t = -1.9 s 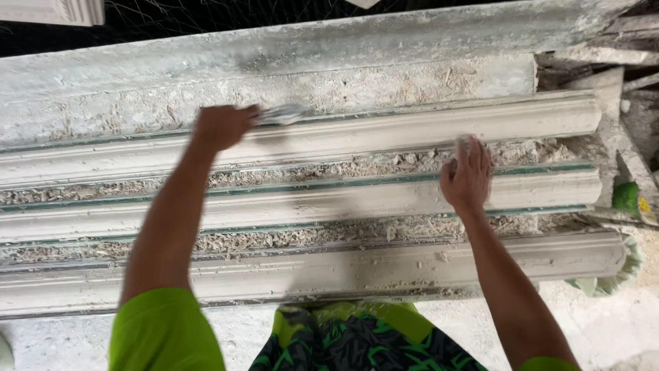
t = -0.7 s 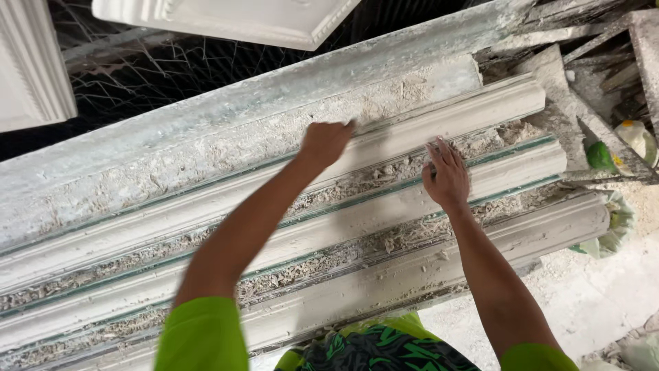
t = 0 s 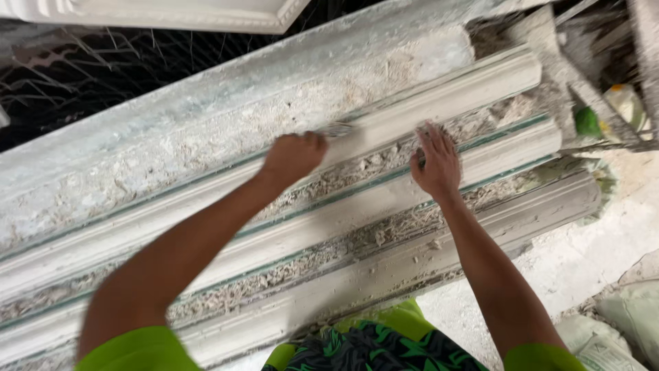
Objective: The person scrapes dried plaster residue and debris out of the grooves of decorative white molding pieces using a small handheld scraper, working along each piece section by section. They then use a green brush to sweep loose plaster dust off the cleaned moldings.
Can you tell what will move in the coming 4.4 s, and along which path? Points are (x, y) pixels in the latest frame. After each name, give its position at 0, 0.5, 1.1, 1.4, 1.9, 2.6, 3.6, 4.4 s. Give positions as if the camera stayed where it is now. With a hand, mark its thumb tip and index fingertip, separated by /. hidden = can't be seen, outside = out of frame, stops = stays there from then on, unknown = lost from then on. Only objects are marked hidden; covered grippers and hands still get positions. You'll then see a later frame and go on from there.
small metal scraper: (334, 131) (367, 111) (359, 103) (364, 103) (354, 108) (313, 129) hidden (394, 99)
left hand: (307, 149)/(316, 135) (352, 126)/(358, 114) (343, 108)/(339, 111) (346, 106)/(338, 110) (348, 111)/(337, 114) (315, 134)/(312, 123) (383, 88)/(385, 97) (378, 111)/(390, 98)
right hand: (417, 152)/(420, 128) (415, 151)/(419, 127) (408, 154)/(410, 130) (479, 124)/(485, 102) (507, 112)/(528, 91) (502, 116)/(525, 96) (499, 111)/(520, 96) (494, 109)/(519, 93)

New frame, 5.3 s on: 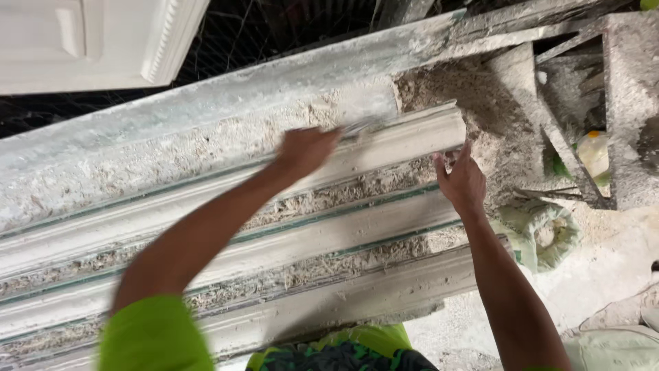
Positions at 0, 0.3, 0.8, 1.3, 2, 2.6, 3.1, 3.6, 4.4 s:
small metal scraper: (348, 132) (327, 137) (381, 114) (387, 128) (379, 131) (380, 117) (333, 131) (471, 97) (390, 94)
left hand: (326, 145)/(327, 138) (310, 146)/(314, 137) (369, 126)/(370, 125) (359, 139)/(361, 134) (363, 136)/(377, 128) (373, 127)/(369, 124) (325, 142)/(323, 134) (450, 97)/(455, 88) (382, 99)/(382, 105)

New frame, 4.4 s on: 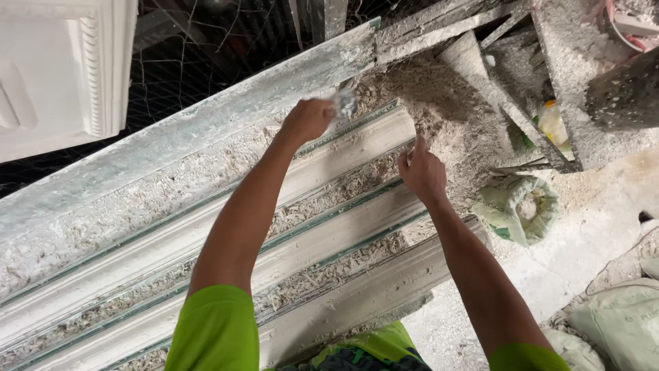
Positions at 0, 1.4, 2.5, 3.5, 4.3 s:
small metal scraper: (340, 104) (272, 271) outside outside outside
left hand: (333, 110)/(335, 115) (275, 289)/(264, 277) outside outside outside
right hand: (403, 152)/(419, 135) (403, 141)/(416, 127) outside outside outside

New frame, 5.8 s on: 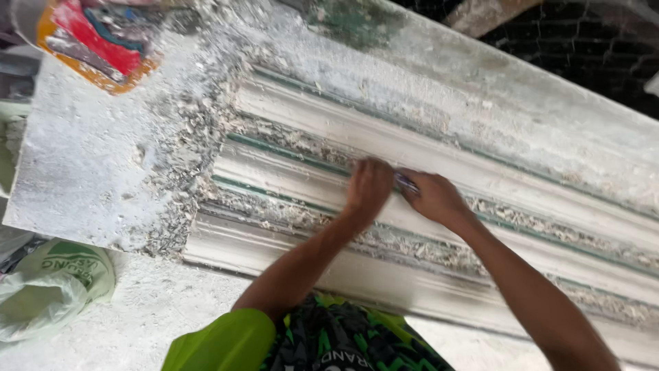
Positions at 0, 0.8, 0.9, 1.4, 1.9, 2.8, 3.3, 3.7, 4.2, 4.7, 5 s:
small metal scraper: (399, 180) (363, 156) (353, 152) (368, 155) (298, 186) (358, 149) (333, 145) (321, 136) (346, 146) (344, 143) (379, 156)
left hand: (377, 177)/(376, 166) (352, 161)/(349, 152) (348, 159)/(342, 149) (343, 161)/(346, 149) (305, 205)/(309, 200) (347, 166)/(347, 145) (331, 158)/(329, 139) (297, 144)/(312, 132) (321, 146)/(335, 143) (326, 143)/(333, 141) (362, 153)/(364, 152)
right hand: (398, 190)/(392, 172) (373, 171)/(367, 152) (368, 167)/(359, 145) (365, 165)/(357, 147) (318, 216)/(319, 195) (469, 199)/(471, 192) (473, 186)/(482, 180) (474, 197)/(485, 191) (471, 202)/(483, 198) (467, 203)/(474, 199) (465, 203)/(473, 200)

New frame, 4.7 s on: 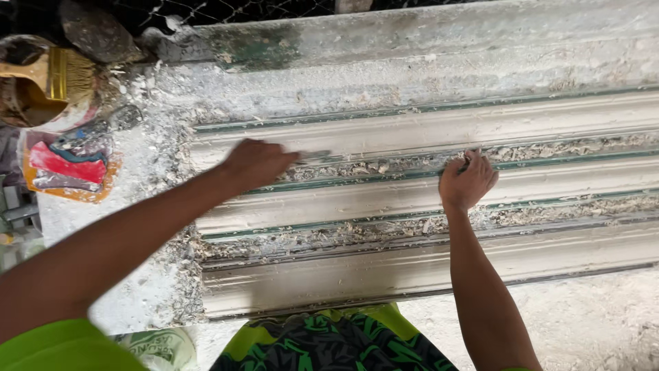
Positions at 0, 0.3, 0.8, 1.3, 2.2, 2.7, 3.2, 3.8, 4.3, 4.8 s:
small metal scraper: (308, 156) (346, 153) (368, 149) (397, 143) (355, 157) (266, 172) (412, 162) (400, 155) (430, 145) (411, 163)
left hand: (290, 164)/(299, 158) (328, 157)/(332, 155) (350, 157)/(341, 162) (376, 152)/(361, 158) (332, 162)/(344, 154) (225, 182)/(255, 165) (378, 174)/(388, 164) (367, 164)/(377, 157) (413, 148)/(422, 138) (405, 168)/(395, 158)
right hand: (461, 158)/(468, 151) (459, 160)/(467, 152) (455, 158)/(463, 151) (452, 160)/(460, 153) (461, 155)/(466, 150) (459, 156)/(463, 152) (461, 160)/(468, 151) (457, 161)/(458, 157) (502, 173)/(499, 173) (534, 144)/(538, 136)

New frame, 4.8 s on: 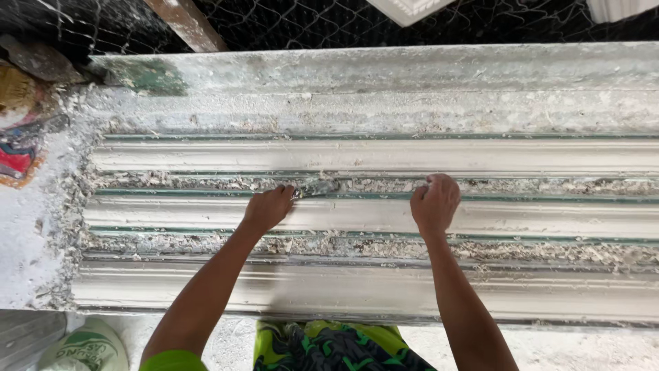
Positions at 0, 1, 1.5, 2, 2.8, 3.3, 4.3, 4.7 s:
small metal scraper: (307, 191) (293, 124) (325, 122) (318, 171) (313, 189) (364, 183) (427, 185) (419, 182)
left hand: (298, 194)/(292, 185) (300, 112)/(290, 107) (317, 136)/(306, 120) (299, 179)/(302, 160) (287, 198)/(301, 183) (336, 193)/(342, 189) (399, 199)/(398, 199) (394, 189)/(402, 178)
right hand: (425, 185)/(429, 178) (429, 188)/(430, 184) (440, 194)/(443, 187) (450, 194)/(455, 187) (449, 199)/(453, 192) (449, 196)/(451, 194) (441, 197)/(448, 191) (439, 195)/(440, 193)

